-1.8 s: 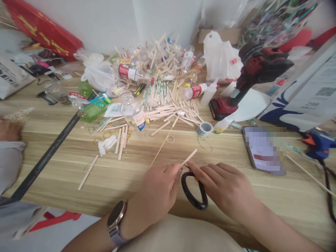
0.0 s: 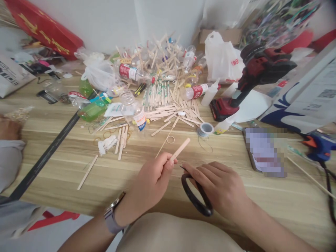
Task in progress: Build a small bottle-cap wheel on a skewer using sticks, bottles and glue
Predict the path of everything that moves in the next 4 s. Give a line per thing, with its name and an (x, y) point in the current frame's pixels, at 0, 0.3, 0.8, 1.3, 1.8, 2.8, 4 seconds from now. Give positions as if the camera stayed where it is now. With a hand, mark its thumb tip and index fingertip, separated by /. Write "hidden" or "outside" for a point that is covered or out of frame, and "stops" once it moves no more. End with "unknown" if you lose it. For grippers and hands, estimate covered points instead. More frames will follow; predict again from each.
black scissors: (197, 189) (194, 193) (203, 177) (203, 187) (209, 178) (184, 185) (193, 173)
flat wooden craft stick: (179, 150) (185, 155) (186, 155) (183, 158) (178, 149) (181, 156) (177, 154)
left hand: (172, 158)/(176, 165) (176, 167)/(175, 180) (174, 174)/(179, 168) (173, 169)/(178, 165) (170, 158)/(172, 166) (178, 170)/(178, 177) (168, 165)/(175, 157)
right hand: (195, 176)/(184, 168) (198, 175)/(184, 164) (187, 168)/(184, 179) (182, 166)/(193, 192) (194, 167)/(197, 183) (197, 169)/(184, 162) (188, 171)/(185, 175)

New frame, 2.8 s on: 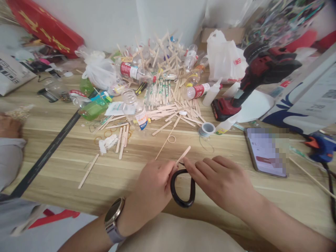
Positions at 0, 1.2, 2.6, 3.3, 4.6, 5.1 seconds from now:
black scissors: (186, 185) (194, 173) (210, 180) stops
flat wooden craft stick: (183, 156) (178, 154) (188, 159) (214, 146) (197, 152) (197, 150)
skewer with white bottle cap: (167, 140) (167, 140) (172, 132) (176, 140) (177, 151) (169, 146)
left hand: (179, 170)/(179, 176) (169, 164)/(177, 156) (171, 144)/(168, 147) (166, 151)/(167, 157) (167, 163)/(169, 170) (164, 158)/(165, 164)
right hand: (199, 169)/(185, 162) (189, 171)/(186, 175) (197, 165)/(191, 169) (207, 155)/(203, 154) (196, 154)/(192, 146) (198, 156)/(191, 149)

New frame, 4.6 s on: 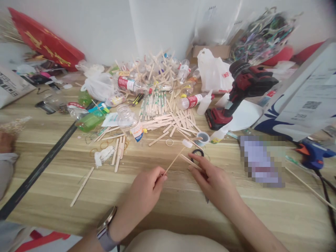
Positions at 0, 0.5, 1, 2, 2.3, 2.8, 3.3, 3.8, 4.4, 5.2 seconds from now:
flat wooden craft stick: (192, 163) (192, 161) (183, 144) (184, 141) (184, 142) (185, 145) (185, 148) stops
skewer with white bottle cap: (172, 163) (165, 158) (177, 168) (159, 154) (159, 155) (159, 160) stops
clear bottle with white, blue and orange label: (131, 124) (131, 124) (131, 124) (131, 124) (131, 124) (131, 124) (136, 140) (158, 161) (166, 169) (151, 171)
tan rubber band loop: (169, 142) (169, 142) (169, 142) (169, 142) (169, 142) (174, 146) (170, 165) (173, 164) stops
thin broken rubber band: (205, 156) (205, 156) (205, 156) (205, 156) (205, 156) (205, 156) (205, 156) (205, 156) (209, 151) (215, 145)
left hand: (163, 176)/(166, 182) (159, 170)/(161, 176) (166, 184)/(167, 193) (162, 147)/(165, 146) (162, 149)/(163, 143) (140, 152)/(133, 153) (140, 140)/(138, 127) (146, 152)/(168, 159) (161, 157)/(169, 160) (141, 157)/(157, 160)
right hand: (191, 166)/(188, 157) (193, 167)/(187, 159) (189, 149)/(181, 153) (187, 153)/(185, 152) (182, 145)/(177, 145) (179, 150)/(177, 151) (176, 169)/(172, 172) (190, 170)/(186, 173) (210, 155)/(207, 153) (214, 143)/(215, 152)

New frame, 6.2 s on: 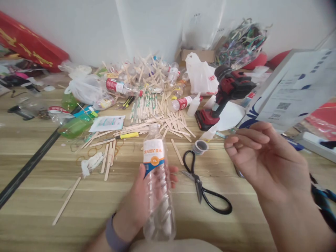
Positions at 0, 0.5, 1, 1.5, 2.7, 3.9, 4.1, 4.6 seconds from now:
clear bottle with white, blue and orange label: (158, 183) (153, 166) (138, 179) (149, 189) (153, 186) (156, 186) stops
tan rubber band loop: (165, 168) (165, 168) (165, 168) (172, 169) (184, 160) (173, 161) (173, 163) (172, 160)
thin broken rubber band: (226, 139) (220, 152) (215, 162) (212, 169) stops
left hand: (146, 162)/(169, 164) (143, 139)/(169, 142) (121, 154)/(149, 152) (136, 161)/(167, 167) (143, 165)/(167, 167) (147, 166)/(169, 166) (149, 168)/(170, 167) (151, 170)/(175, 176)
right hand: (264, 126)/(270, 131) (250, 155)/(256, 163) (229, 175)/(229, 171) (175, 172)/(170, 171) (192, 163)/(186, 162) (179, 163)/(173, 163) (176, 164)/(172, 155) (175, 164)/(171, 153)

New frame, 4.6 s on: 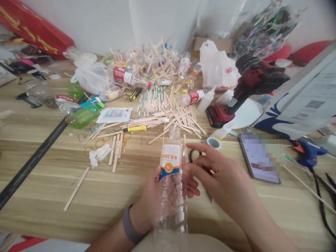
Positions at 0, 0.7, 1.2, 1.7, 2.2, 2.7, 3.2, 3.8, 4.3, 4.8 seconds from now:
tan rubber band loop: (184, 157) (183, 165) hidden hidden hidden hidden hidden (192, 169) (186, 167) (186, 168)
left hand: (164, 166)/(189, 174) (164, 166)/(188, 177) (163, 165)/(185, 176) (164, 163)/(182, 179) (164, 162)/(179, 179) (160, 164)/(177, 178) (159, 162)/(186, 169) (162, 169)/(187, 186) (159, 167)/(185, 178) (160, 166)/(185, 173)
right hand: (189, 162)/(185, 150) (196, 199)/(184, 165) (196, 202)/(187, 162) (197, 205)/(185, 165) (198, 210)/(184, 166) (192, 203)/(182, 163) (197, 177)/(189, 162) (190, 168)/(192, 179) (187, 169)/(184, 170) (188, 164)/(186, 172)

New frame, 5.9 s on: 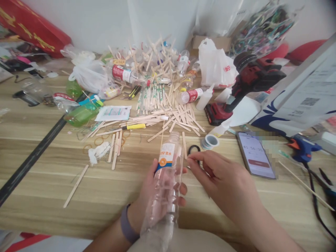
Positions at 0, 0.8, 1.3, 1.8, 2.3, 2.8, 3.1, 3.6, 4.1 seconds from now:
clear bottle with white, blue and orange label: (164, 183) (167, 184) (168, 184) (168, 185) (170, 186) (168, 184) (171, 187) (170, 186) (173, 188)
left hand: (158, 158)/(183, 172) (160, 160)/(183, 171) (160, 160)/(184, 170) (162, 160)/(186, 171) (166, 161)/(187, 167) (163, 159)/(184, 170) (167, 161)/(187, 176) (166, 161)/(186, 173) (168, 163)/(187, 171)
right hand: (192, 159)/(189, 165) (190, 166)/(187, 162) (189, 164)/(188, 161) (189, 162)/(185, 168) (188, 161)/(193, 166) (189, 163)/(189, 167) (190, 164)/(190, 171) (190, 160)/(194, 165) (188, 159)/(195, 160)

